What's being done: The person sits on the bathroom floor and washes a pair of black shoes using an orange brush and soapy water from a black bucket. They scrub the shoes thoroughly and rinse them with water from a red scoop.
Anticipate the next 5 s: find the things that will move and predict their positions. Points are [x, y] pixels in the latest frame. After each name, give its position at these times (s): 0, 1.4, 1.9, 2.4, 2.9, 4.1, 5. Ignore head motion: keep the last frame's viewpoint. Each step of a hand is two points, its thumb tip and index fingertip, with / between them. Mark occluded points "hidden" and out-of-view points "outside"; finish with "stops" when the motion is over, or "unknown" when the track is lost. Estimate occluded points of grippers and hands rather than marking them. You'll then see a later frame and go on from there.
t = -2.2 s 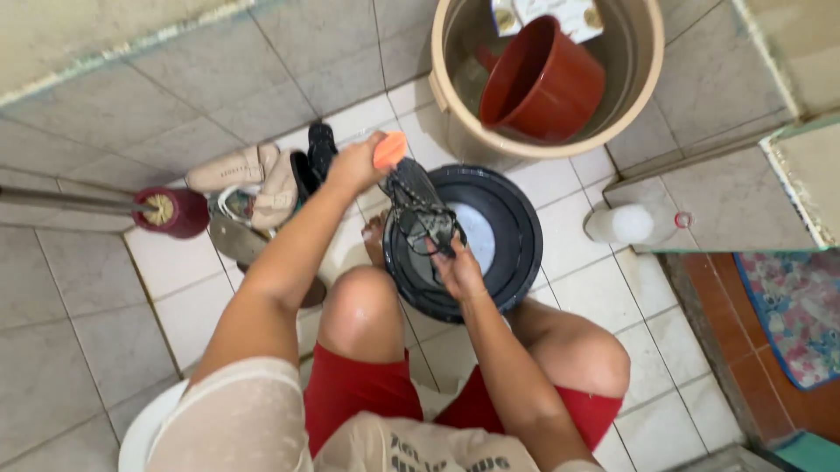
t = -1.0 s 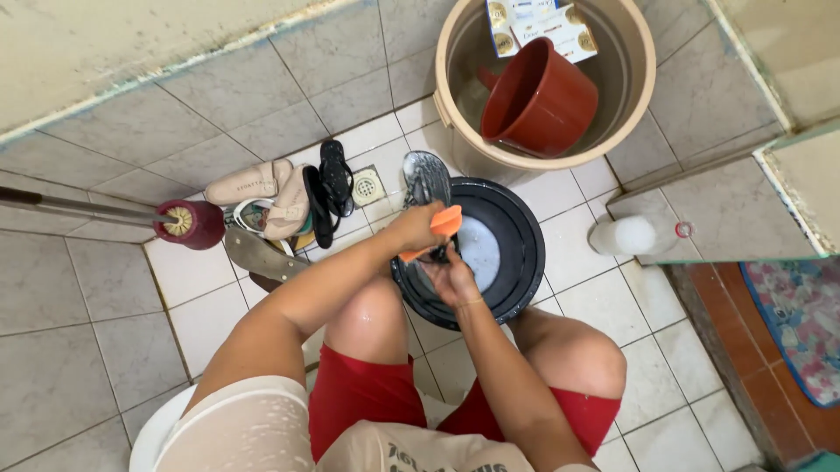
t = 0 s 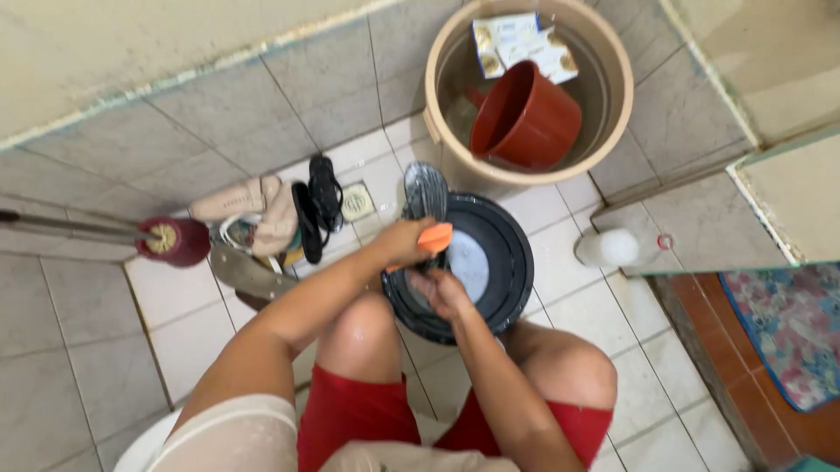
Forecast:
black strappy sandal: [425, 212] [465, 243] [453, 290] stops
orange scrub brush: [428, 243] [432, 222] [436, 260] stops
red water scoop: [525, 117] [525, 117] [525, 117] [513, 114] [514, 102] [316, 127] [315, 135]
left hand: [430, 257]/[433, 222] [441, 234]/[434, 210] [471, 177]/[472, 184] [486, 126]/[489, 130] [513, 147]/[503, 138] [306, 147]/[292, 153] [309, 156]/[295, 160]
right hand: [428, 264]/[419, 257] [485, 270]/[480, 275] [479, 271]/[478, 276] [489, 255]/[482, 249] [487, 256]/[475, 252] [381, 153]/[378, 149] [383, 162]/[379, 162]

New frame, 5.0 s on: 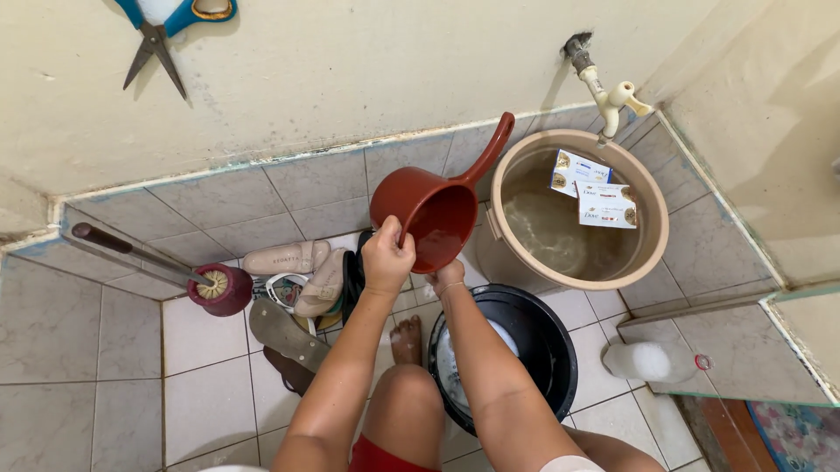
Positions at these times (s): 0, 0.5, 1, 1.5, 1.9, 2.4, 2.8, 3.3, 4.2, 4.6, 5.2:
red water scoop: [424, 218] [439, 223] [435, 213] [435, 217] [438, 218] [442, 230] [492, 242] [578, 225] [580, 207] stops
left hand: [405, 232]/[395, 234] [421, 237]/[412, 237] [413, 236]/[403, 237] [412, 235]/[404, 235] [412, 233]/[403, 235] [405, 232]/[396, 238] [445, 236]/[434, 244] [540, 242]/[531, 245] [486, 375]/[481, 358] [458, 349]/[458, 329] [482, 375]/[480, 350]
right hand: [437, 243]/[432, 243] [448, 251]/[445, 246] [450, 230]/[438, 220] [433, 239]/[431, 237] [437, 245]/[434, 243] [457, 256]/[450, 252] [508, 294]/[500, 287] [540, 319]/[539, 319] [525, 329]/[523, 314] stops

